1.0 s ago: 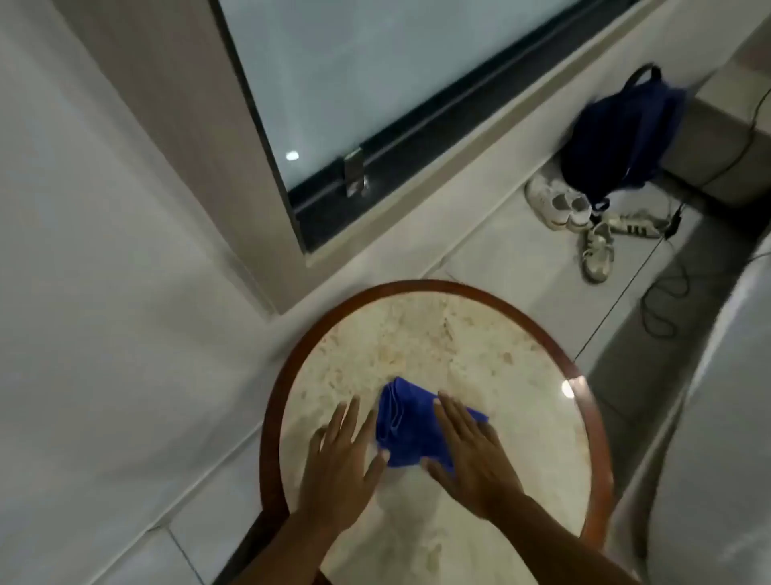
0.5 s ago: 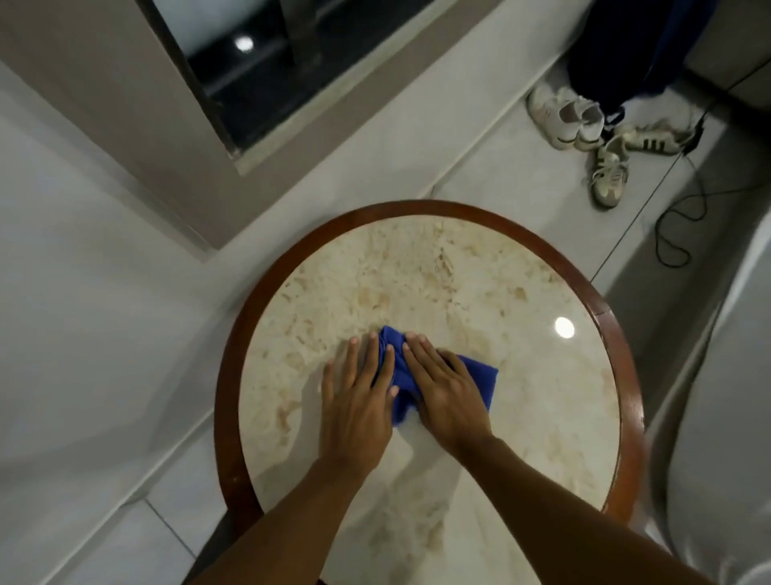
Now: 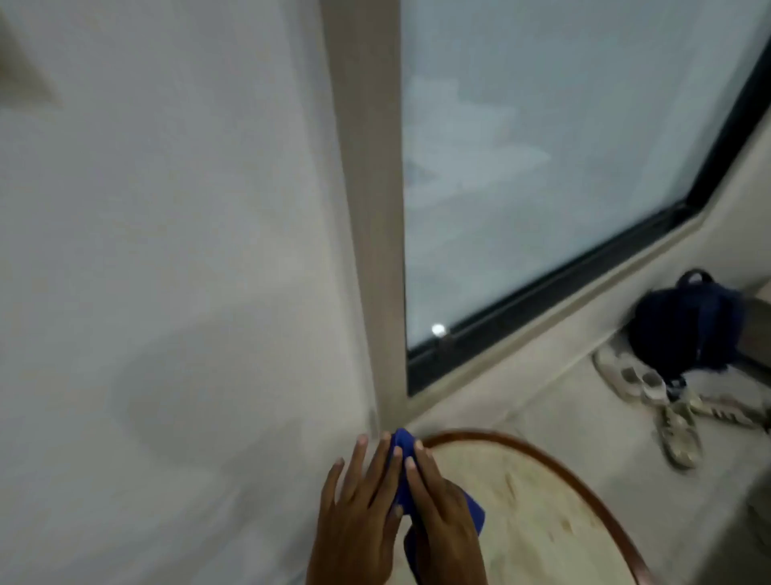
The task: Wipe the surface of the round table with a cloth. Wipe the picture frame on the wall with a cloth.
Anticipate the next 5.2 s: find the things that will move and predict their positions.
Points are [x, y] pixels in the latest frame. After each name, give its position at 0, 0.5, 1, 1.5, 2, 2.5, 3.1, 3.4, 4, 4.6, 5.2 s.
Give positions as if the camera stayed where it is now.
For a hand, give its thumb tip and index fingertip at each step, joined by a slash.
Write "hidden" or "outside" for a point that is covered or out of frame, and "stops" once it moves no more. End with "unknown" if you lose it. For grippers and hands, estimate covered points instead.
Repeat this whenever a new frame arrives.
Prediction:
blue cloth: [428, 495] outside outside hidden outside hidden hidden hidden hidden outside hidden
right hand: [403, 503]/[403, 456] outside outside unknown

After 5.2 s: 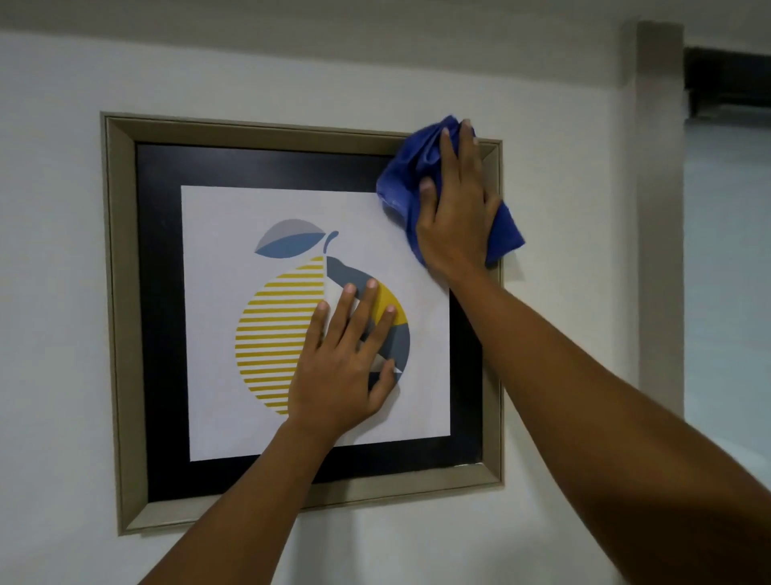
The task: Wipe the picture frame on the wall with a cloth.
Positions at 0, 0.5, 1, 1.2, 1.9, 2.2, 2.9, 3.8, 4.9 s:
blue cloth: [438, 193] [454, 452] [384, 515] [443, 503] [473, 262] [459, 322] [412, 518] [473, 274] [560, 575]
left hand: [391, 354]/[384, 301] [389, 353]/[385, 298] [392, 354]/[387, 297] [392, 354]/[385, 297] [390, 353]/[385, 298] [392, 355]/[385, 298] [393, 354]/[388, 297] [392, 354]/[386, 297] outside/[535, 515]
right hand: [431, 180]/[453, 136] [439, 455]/[463, 424] [398, 512]/[400, 489] [460, 502]/[459, 473] [471, 230]/[478, 209] [453, 314]/[472, 281] [424, 505]/[427, 479] [484, 247]/[503, 214] outside/[545, 557]

